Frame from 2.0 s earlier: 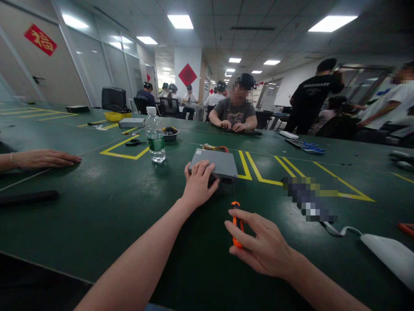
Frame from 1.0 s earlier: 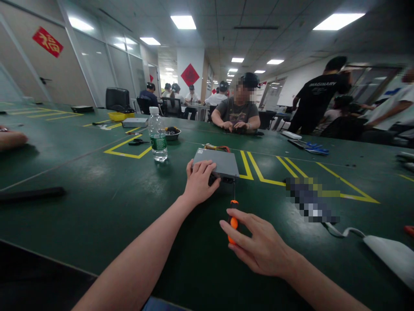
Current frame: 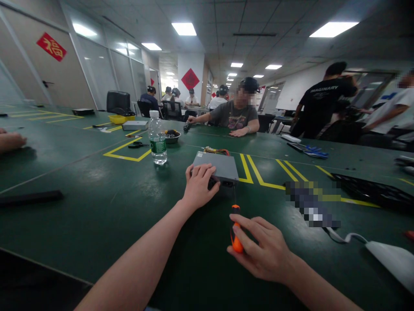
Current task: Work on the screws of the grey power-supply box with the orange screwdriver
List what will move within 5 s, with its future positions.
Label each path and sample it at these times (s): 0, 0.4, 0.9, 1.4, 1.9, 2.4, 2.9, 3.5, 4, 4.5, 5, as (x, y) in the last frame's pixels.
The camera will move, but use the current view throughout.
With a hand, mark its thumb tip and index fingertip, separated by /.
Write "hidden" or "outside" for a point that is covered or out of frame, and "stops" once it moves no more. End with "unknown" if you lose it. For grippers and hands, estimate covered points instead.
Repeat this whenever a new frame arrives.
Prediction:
orange and black screwdriver: (236, 219) (236, 218) (238, 220) (238, 220) (234, 220) (234, 218) (232, 221) (230, 217) (226, 217) stops
right hand: (233, 249)/(231, 235) (233, 247)/(231, 235) (234, 248)/(233, 236) (232, 248)/(233, 235) (229, 250)/(228, 233) (229, 250)/(225, 229) (232, 252)/(231, 238) (229, 245)/(227, 230) (226, 246)/(224, 231) (221, 250)/(219, 233) (221, 246)/(219, 234)

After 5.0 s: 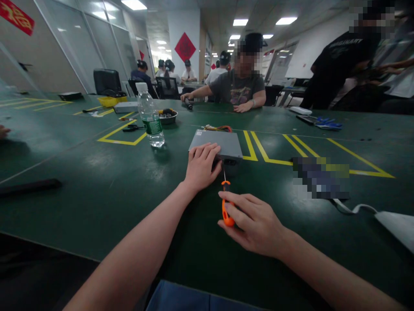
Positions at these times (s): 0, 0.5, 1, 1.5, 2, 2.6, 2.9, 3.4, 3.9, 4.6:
orange and black screwdriver: (226, 194) (224, 196) (224, 195) (224, 198) (224, 196) (231, 194) (227, 195) (236, 193) (236, 192) (228, 197)
right hand: (224, 225)/(222, 213) (223, 229)/(218, 211) (225, 227)/(215, 211) (224, 227)/(215, 212) (223, 227)/(218, 213) (225, 223)/(226, 208) (224, 219)/(222, 207) (229, 210)/(228, 203) (232, 204)/(230, 199) (229, 207)/(223, 199)

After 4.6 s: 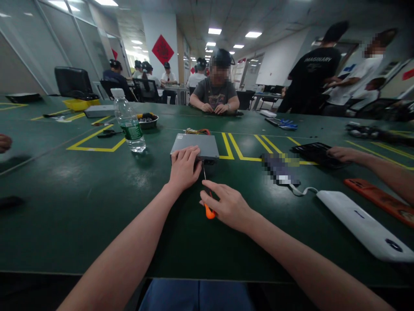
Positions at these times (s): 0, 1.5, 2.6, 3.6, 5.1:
orange and black screwdriver: (208, 192) (220, 192) (226, 187) (226, 185) (215, 185)
right hand: (209, 200)/(203, 195) (218, 207)/(214, 192) (227, 195)/(222, 194) (223, 196)/(220, 190) (217, 197)/(210, 196)

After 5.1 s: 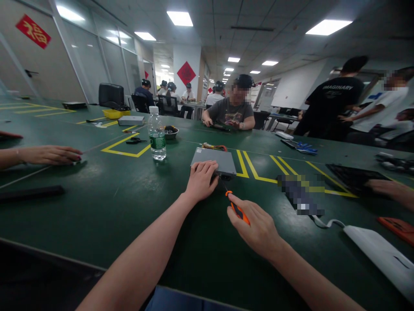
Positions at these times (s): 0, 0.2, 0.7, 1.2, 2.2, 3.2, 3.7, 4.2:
left hand: (217, 177)/(220, 167) (218, 177)/(220, 167) (224, 182)/(224, 182) (218, 181)/(226, 168) (219, 177)/(225, 169) stops
right hand: (234, 214)/(227, 212) (229, 218)/(218, 213) (227, 218)/(222, 213) (225, 221)/(225, 214) (225, 221)/(229, 214) (229, 213)/(225, 207) (227, 205)/(231, 203) (226, 205)/(225, 205)

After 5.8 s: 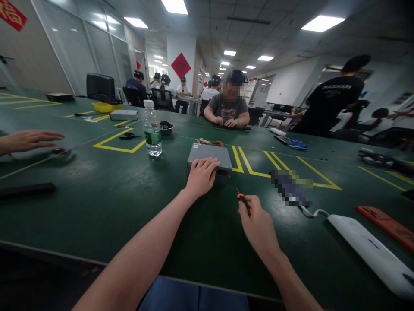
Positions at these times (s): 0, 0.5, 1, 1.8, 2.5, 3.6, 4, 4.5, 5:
orange and black screwdriver: (243, 201) (237, 198) (237, 198) (235, 197) (237, 203) (232, 198) (240, 197) (231, 196) (223, 196)
right hand: (242, 203)/(241, 202) (242, 205)/(234, 200) (234, 199)/(233, 200) (235, 205)/(227, 196) (233, 198)/(235, 195) (232, 214)/(225, 203) (238, 208)/(234, 204) (231, 206)/(226, 201) (222, 212)/(216, 209)

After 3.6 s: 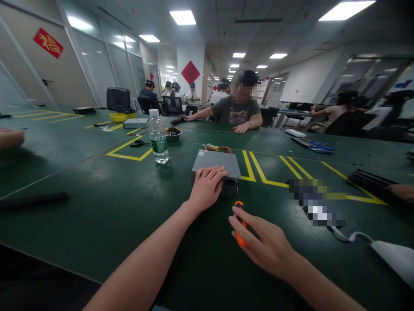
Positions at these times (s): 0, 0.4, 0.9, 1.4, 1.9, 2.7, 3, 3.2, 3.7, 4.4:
orange and black screwdriver: (240, 216) (250, 215) (239, 213) (230, 212) (228, 217) (231, 213) stops
right hand: (241, 235)/(231, 222) (247, 228)/(243, 225) (239, 225)/(233, 220) (228, 231)/(222, 228) (224, 241)/(221, 227) (228, 246)/(230, 224) (224, 243)/(222, 225) (224, 243)/(227, 223) (227, 241)/(228, 222) (229, 227)/(224, 216)

